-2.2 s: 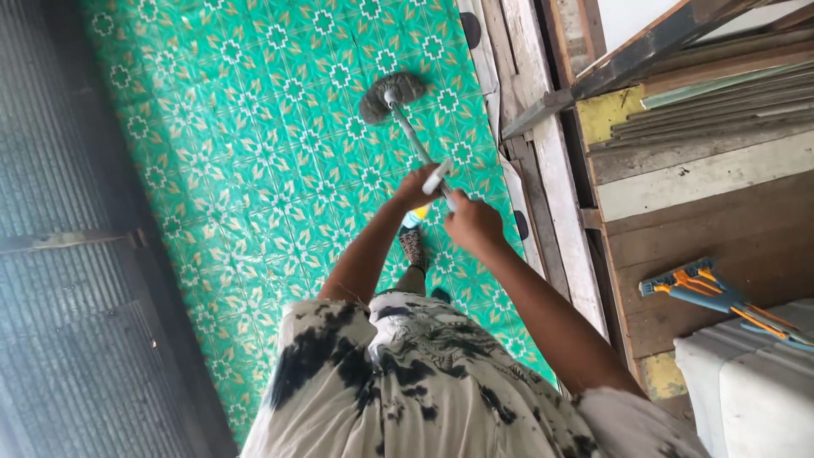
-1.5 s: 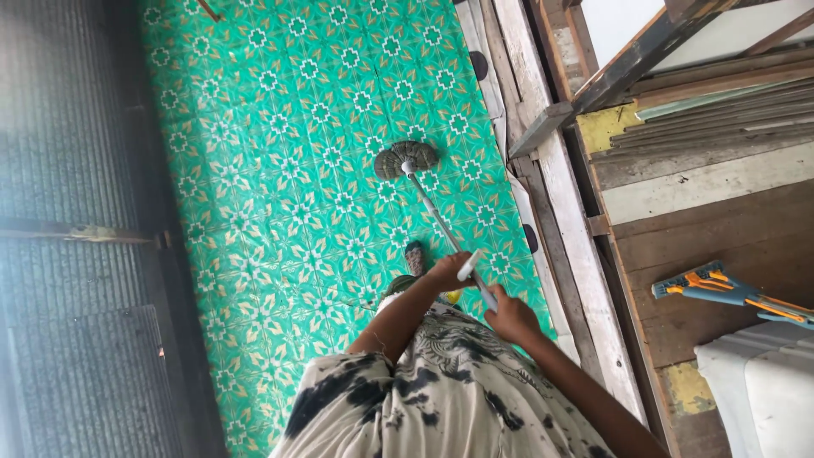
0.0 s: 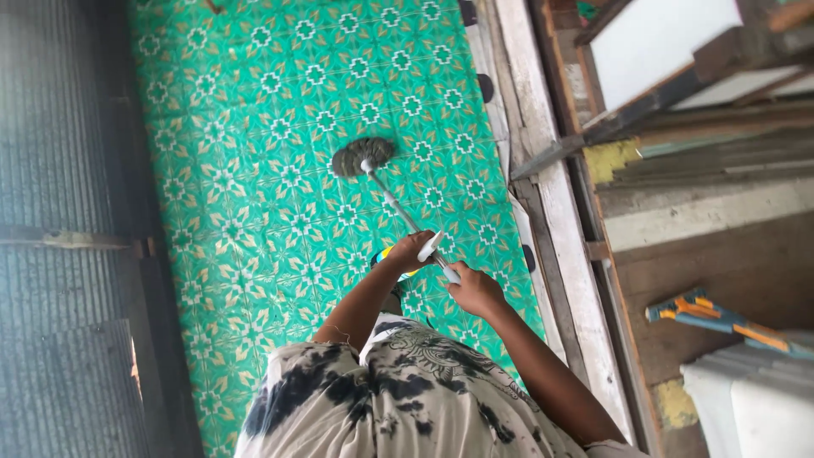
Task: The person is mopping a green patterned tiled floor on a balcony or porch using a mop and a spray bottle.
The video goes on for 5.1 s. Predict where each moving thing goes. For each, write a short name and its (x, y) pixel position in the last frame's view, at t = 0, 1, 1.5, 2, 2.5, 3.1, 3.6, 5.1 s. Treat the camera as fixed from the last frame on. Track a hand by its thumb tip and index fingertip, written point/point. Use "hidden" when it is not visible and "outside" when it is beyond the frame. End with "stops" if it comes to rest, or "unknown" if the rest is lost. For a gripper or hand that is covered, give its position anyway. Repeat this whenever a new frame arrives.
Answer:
grey mop with metal handle: (390, 198) (399, 344) (364, 405) outside outside outside outside outside
white and yellow spray bottle: (418, 258) (410, 385) (353, 444) outside outside outside outside outside
left hand: (437, 264)/(436, 238) (429, 393)/(433, 371) (371, 453)/(381, 427) outside outside outside outside outside
right hand: (448, 287)/(454, 266) (431, 457)/(442, 442) outside outside outside outside outside outside

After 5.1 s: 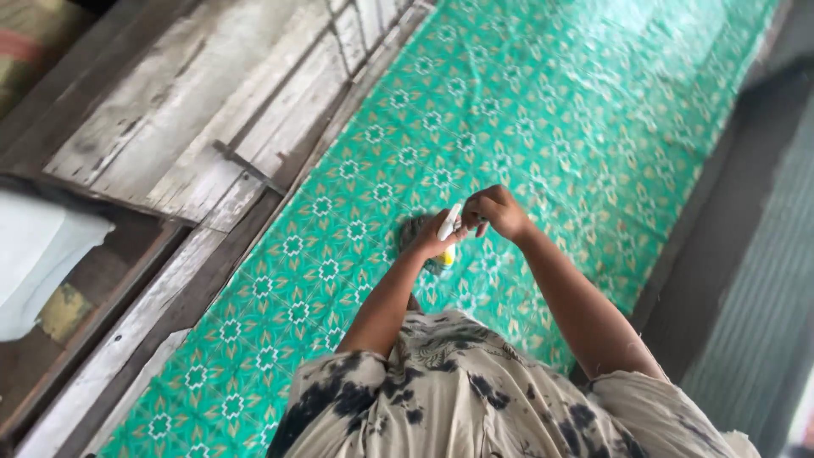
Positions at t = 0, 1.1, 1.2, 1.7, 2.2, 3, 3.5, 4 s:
grey mop with metal handle: (420, 230) (457, 131) (483, 104) (523, 47) outside outside outside (604, 13)
white and yellow spray bottle: (446, 239) (484, 140) (507, 123) (521, 100) (534, 35) (525, 62) (574, 83) (623, 123)
left hand: (467, 233)/(460, 216) (502, 134)/(489, 124) (524, 117)/(511, 106) (538, 103)/(531, 84) (545, 29)/(534, 12) (520, 34)/(508, 47) (560, 58)/(549, 69) (607, 100)/(598, 109)
right hand: (475, 206)/(469, 224) (539, 85)/(534, 100) (566, 67)/(566, 80) (588, 75)/(588, 74) outside outside outside outside/(636, 1)

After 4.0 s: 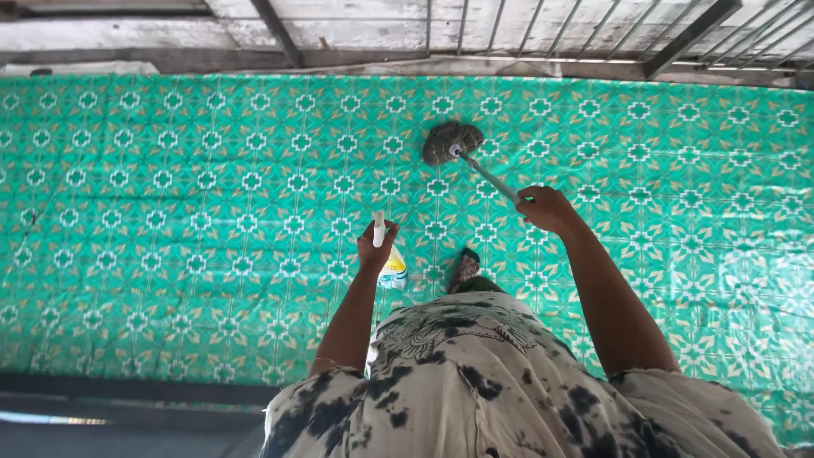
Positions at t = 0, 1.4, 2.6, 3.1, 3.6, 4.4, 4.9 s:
grey mop with metal handle: (474, 165) (466, 153) (439, 110) (470, 110) (443, 57) (426, 30) (469, 39)
white and yellow spray bottle: (387, 254) (396, 296) (402, 259) (436, 181) (436, 153) (419, 69) (482, 62)
left hand: (397, 225)/(389, 224) (403, 268)/(392, 259) (408, 233)/(402, 232) (442, 154)/(436, 154) (437, 125)/(431, 121) (422, 41)/(415, 43) (468, 37)/(462, 43)
right hand: (519, 201)/(520, 194) (509, 229)/(509, 213) (493, 183)/(491, 166) (554, 186)/(548, 168) (512, 114)/(509, 105) (521, 42)/(534, 57) (596, 25)/(580, 22)

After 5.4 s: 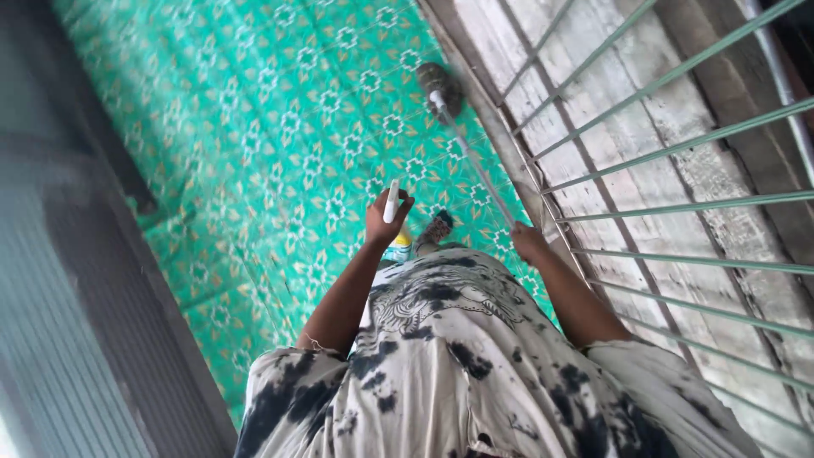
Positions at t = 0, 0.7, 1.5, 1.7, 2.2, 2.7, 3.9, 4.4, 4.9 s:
grey mop with metal handle: (466, 148) (476, 255) (527, 370) (519, 369) (433, 285) (386, 235) outside outside outside
white and yellow spray bottle: (396, 229) (394, 401) outside outside (418, 427) (359, 383) (194, 74) outside outside
left hand: (412, 200)/(405, 196) (391, 373)/(382, 365) (508, 449)/(497, 438) (491, 451)/(482, 441) (412, 399)/(405, 393) (351, 355)/(347, 348) (181, 43)/(170, 46) outside outside
right hand: (510, 232)/(514, 221) (543, 348)/(545, 322) outside/(600, 446) outside/(601, 439) (517, 349)/(506, 326) (461, 300)/(454, 275) (313, 30)/(311, 18) outside outside

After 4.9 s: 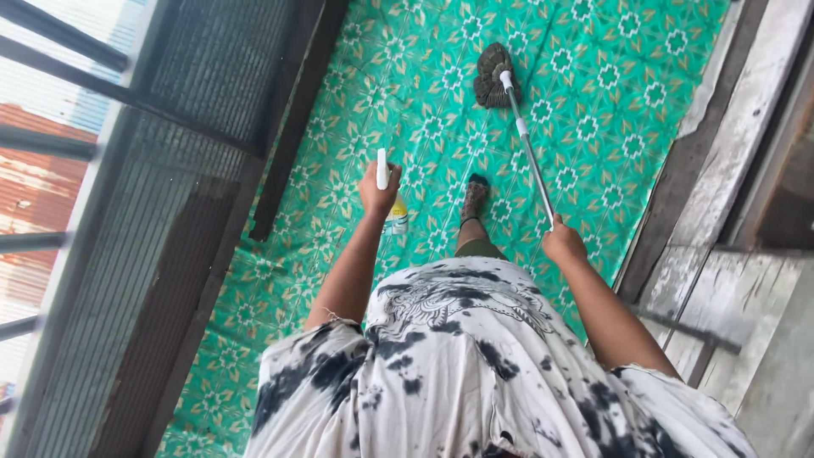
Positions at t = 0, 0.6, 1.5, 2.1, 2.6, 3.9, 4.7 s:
grey mop with metal handle: (521, 126) outside (327, 214) (334, 200) (457, 2) (270, 372) (193, 442)
white and yellow spray bottle: (390, 198) (403, 137) (353, 249) (396, 261) (424, 164) (363, 398) outside
left hand: (399, 167)/(391, 170) (404, 104)/(397, 110) (340, 224)/(338, 228) (374, 243)/(374, 248) (411, 134)/(404, 140) (334, 398)/(333, 403) outside
right hand: (547, 232)/(559, 213) (548, 76)/(555, 54) (436, 202)/(411, 191) (441, 151)/(427, 146) (544, 52)/(546, 36) (331, 282)/(307, 287) (148, 347)/(144, 356)

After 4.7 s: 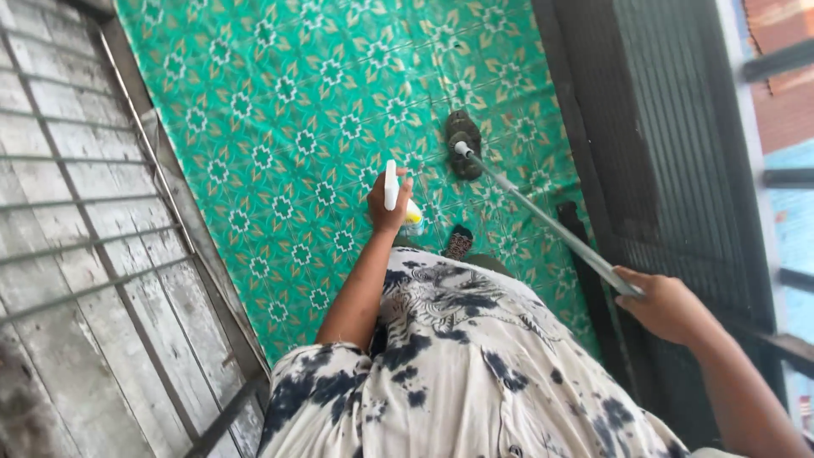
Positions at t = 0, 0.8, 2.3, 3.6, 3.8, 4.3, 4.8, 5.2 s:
grey mop with metal handle: (504, 183) outside outside (31, 10) (16, 29) (2, 114) (15, 144) outside
white and yellow spray bottle: (402, 206) (217, 103) outside outside outside outside outside outside
left hand: (409, 181)/(402, 172) (213, 70)/(201, 65) outside outside outside outside outside outside
right hand: (614, 299)/(611, 266) (324, 69)/(327, 55) outside (106, 115)/(130, 98) (94, 133)/(111, 119) (67, 219)/(92, 189) (84, 249)/(106, 220) (64, 209)/(83, 182)

